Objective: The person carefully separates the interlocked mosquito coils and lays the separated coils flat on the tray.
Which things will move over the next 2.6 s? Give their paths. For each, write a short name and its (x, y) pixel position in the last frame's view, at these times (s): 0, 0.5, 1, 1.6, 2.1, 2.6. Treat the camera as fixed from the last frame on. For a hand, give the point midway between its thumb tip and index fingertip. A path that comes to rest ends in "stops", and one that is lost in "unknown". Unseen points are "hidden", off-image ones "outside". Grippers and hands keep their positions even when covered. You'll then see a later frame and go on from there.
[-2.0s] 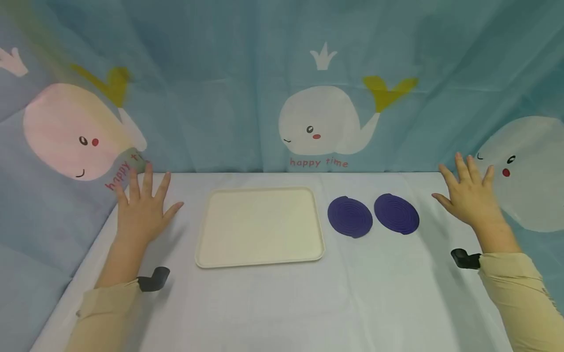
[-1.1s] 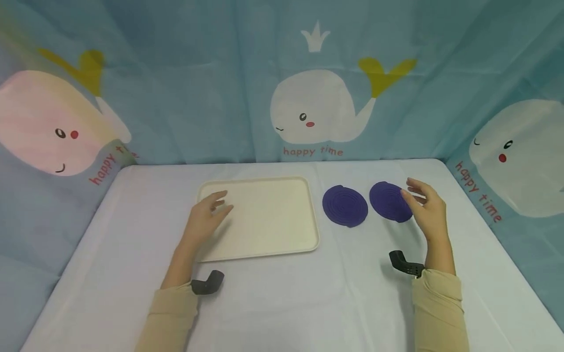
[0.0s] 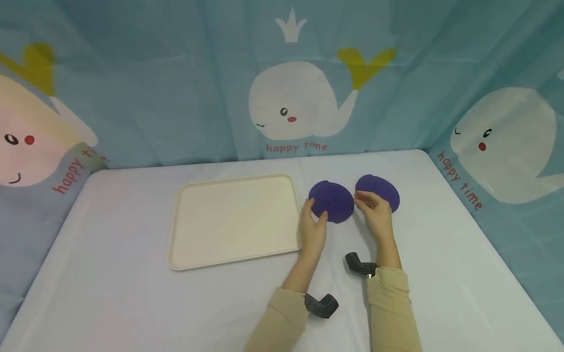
purple spiral mosquito coil: (331, 201) (334, 201) (341, 210) (337, 205) (333, 199) (314, 193)
purple spiral mosquito coil: (331, 201) (334, 201) (341, 210) (337, 205) (333, 199) (314, 193)
left hand: (314, 206) (313, 205) (327, 212) (322, 209) (315, 203) (298, 195)
right hand: (352, 198) (352, 198) (350, 202) (348, 198) (342, 198) (322, 193)

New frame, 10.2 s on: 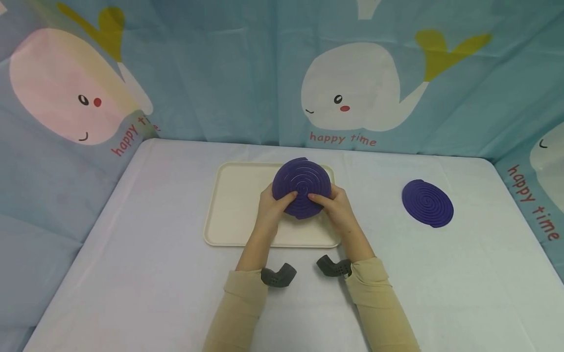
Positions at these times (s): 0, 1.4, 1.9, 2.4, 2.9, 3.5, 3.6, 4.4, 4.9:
right hand: (305, 190) (311, 185) (313, 183) (315, 187) (315, 187) (319, 185) stops

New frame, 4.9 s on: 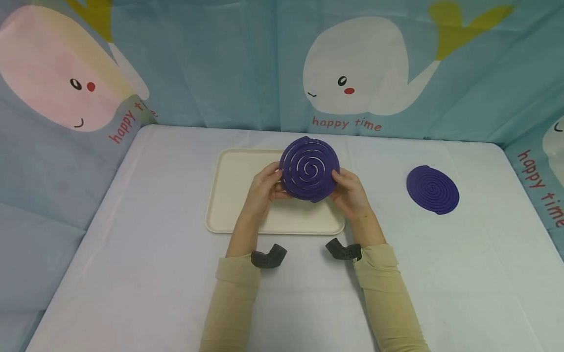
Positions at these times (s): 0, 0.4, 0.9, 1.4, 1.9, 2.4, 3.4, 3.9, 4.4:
purple spiral mosquito coil: (308, 169) (307, 170) (302, 171) (301, 171) (301, 172) (298, 169) (297, 169) (295, 171) (293, 175)

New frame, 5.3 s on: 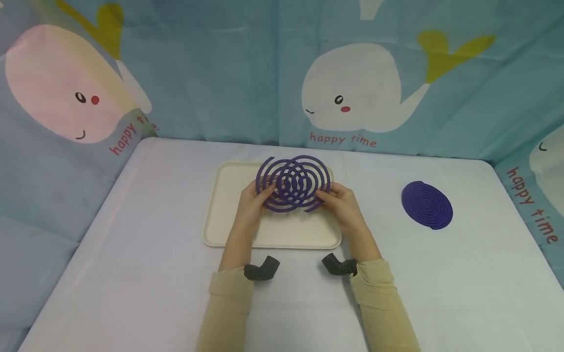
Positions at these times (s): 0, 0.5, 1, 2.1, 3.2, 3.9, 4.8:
purple spiral mosquito coil: (281, 185) (275, 183) (272, 183) (254, 185) (258, 185) stops
left hand: (269, 182) (263, 181) (261, 184) (237, 187) (235, 183) (226, 179) (254, 179)
right hand: (311, 191) (314, 189) (314, 189) (315, 190) (322, 189) (325, 187) (371, 190)

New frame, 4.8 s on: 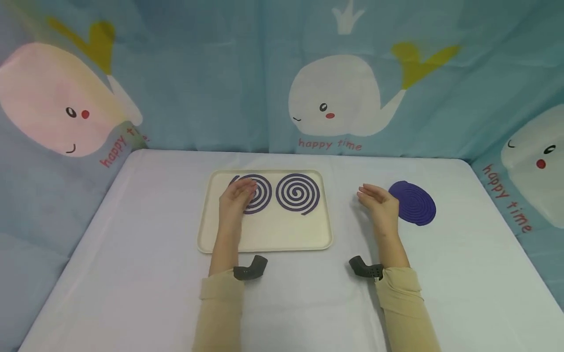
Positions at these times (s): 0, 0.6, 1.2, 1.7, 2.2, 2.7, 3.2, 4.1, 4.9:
purple interlocked mosquito coil disc: (412, 202) (412, 202) (413, 203) (414, 202) (413, 203) (406, 210) (397, 210) (355, 195) (337, 201)
left hand: (245, 185) (343, 202) (379, 205) (385, 202) (389, 197) (389, 204) (384, 203) (342, 190) (323, 193)
right hand: (358, 190) (402, 197) (433, 204) (434, 206) (435, 207) (421, 207) (408, 206) (358, 195) (336, 204)

